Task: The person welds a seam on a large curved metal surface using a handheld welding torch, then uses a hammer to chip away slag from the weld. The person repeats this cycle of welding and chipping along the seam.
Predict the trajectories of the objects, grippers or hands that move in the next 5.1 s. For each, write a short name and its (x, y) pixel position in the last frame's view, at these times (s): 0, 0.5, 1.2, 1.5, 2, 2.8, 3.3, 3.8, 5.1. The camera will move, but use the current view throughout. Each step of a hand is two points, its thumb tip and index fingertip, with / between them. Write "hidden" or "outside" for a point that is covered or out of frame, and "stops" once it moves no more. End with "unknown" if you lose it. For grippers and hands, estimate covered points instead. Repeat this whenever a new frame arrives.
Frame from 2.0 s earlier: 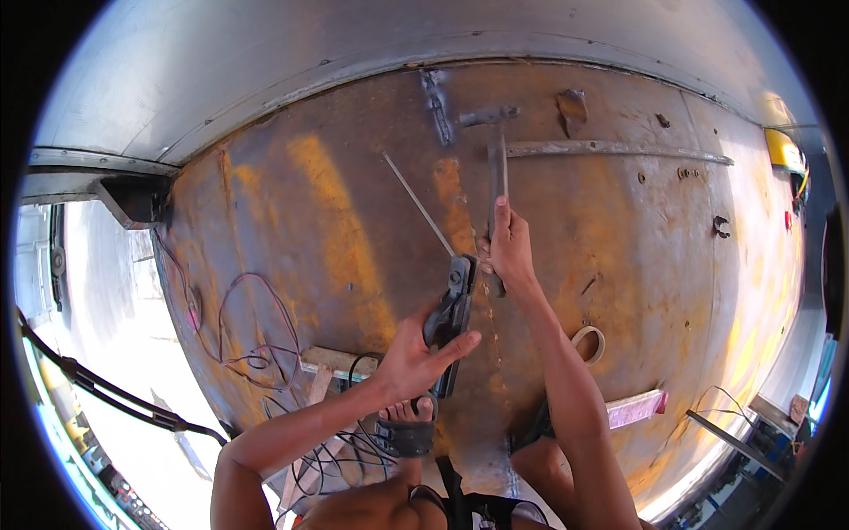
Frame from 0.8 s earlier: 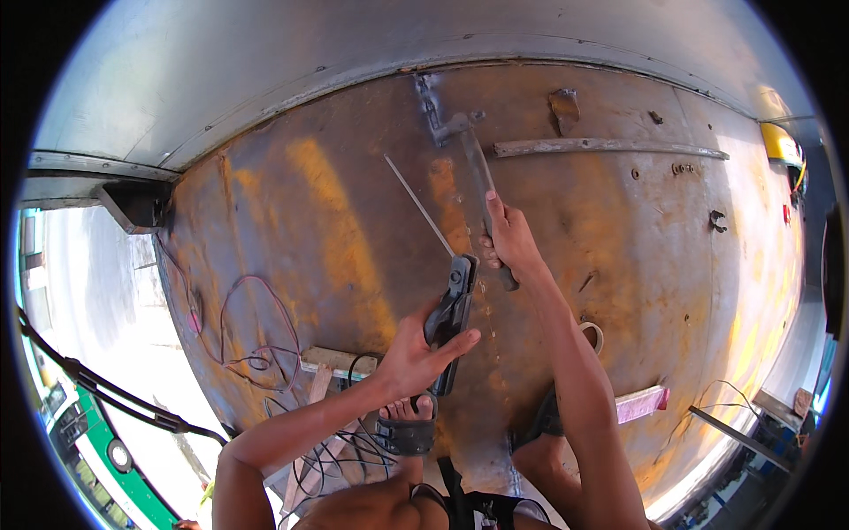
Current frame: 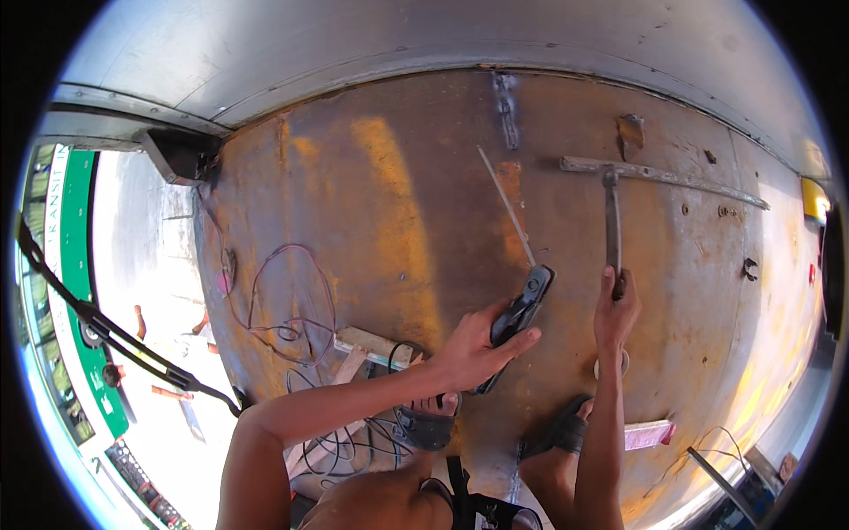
hammer with wooden handle: (613, 236) (638, 288) stops
black welding electrode holder with rod: (519, 315) (524, 303) (530, 316) (553, 296) (558, 282) stops
left hand: (535, 333)/(518, 328) (540, 311)/(531, 317) (538, 319)/(530, 332) (551, 291)/(550, 288) (515, 306)/(526, 271) (508, 307)/(525, 289) (515, 306)/(526, 280) stops
right hand: (609, 266)/(612, 276) (633, 353)/(645, 330) (508, 460)/(502, 438) (549, 323)/(547, 300) (542, 301)/(567, 278) (537, 301)/(564, 273) (537, 302)/(564, 274) (537, 302)/(564, 274) (515, 303)/(577, 268)

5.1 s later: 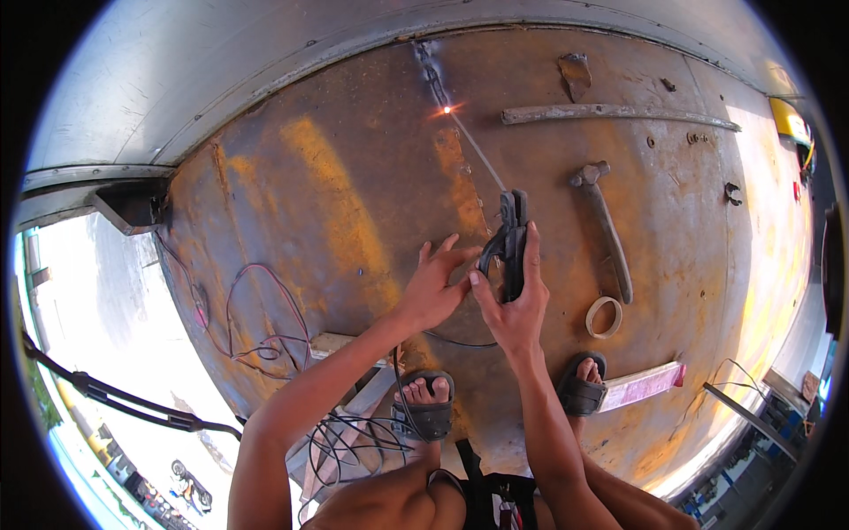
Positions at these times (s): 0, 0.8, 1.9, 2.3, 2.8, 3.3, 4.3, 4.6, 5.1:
right hand: (474, 275)/(533, 223) (471, 273)/(530, 219) (470, 273)/(527, 220) (477, 276)/(544, 230) (471, 275)/(523, 234) (468, 273)/(519, 233) stops

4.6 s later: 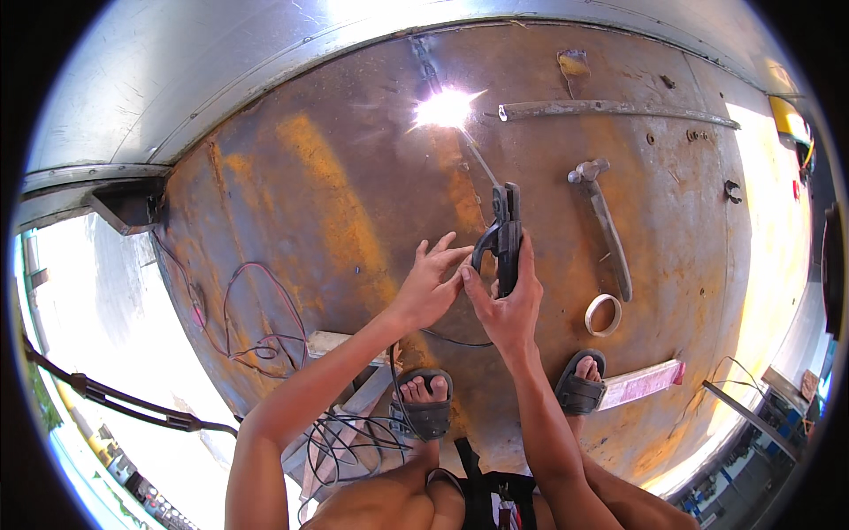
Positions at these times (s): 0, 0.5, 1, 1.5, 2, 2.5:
black welding electrode holder with rod: (505, 236) (506, 236) (524, 242) (512, 237) stops
right hand: (466, 271)/(514, 227) (467, 269)/(516, 225) (478, 272)/(543, 229) (469, 272)/(531, 224) (469, 271)/(530, 222) (466, 269)/(527, 219)

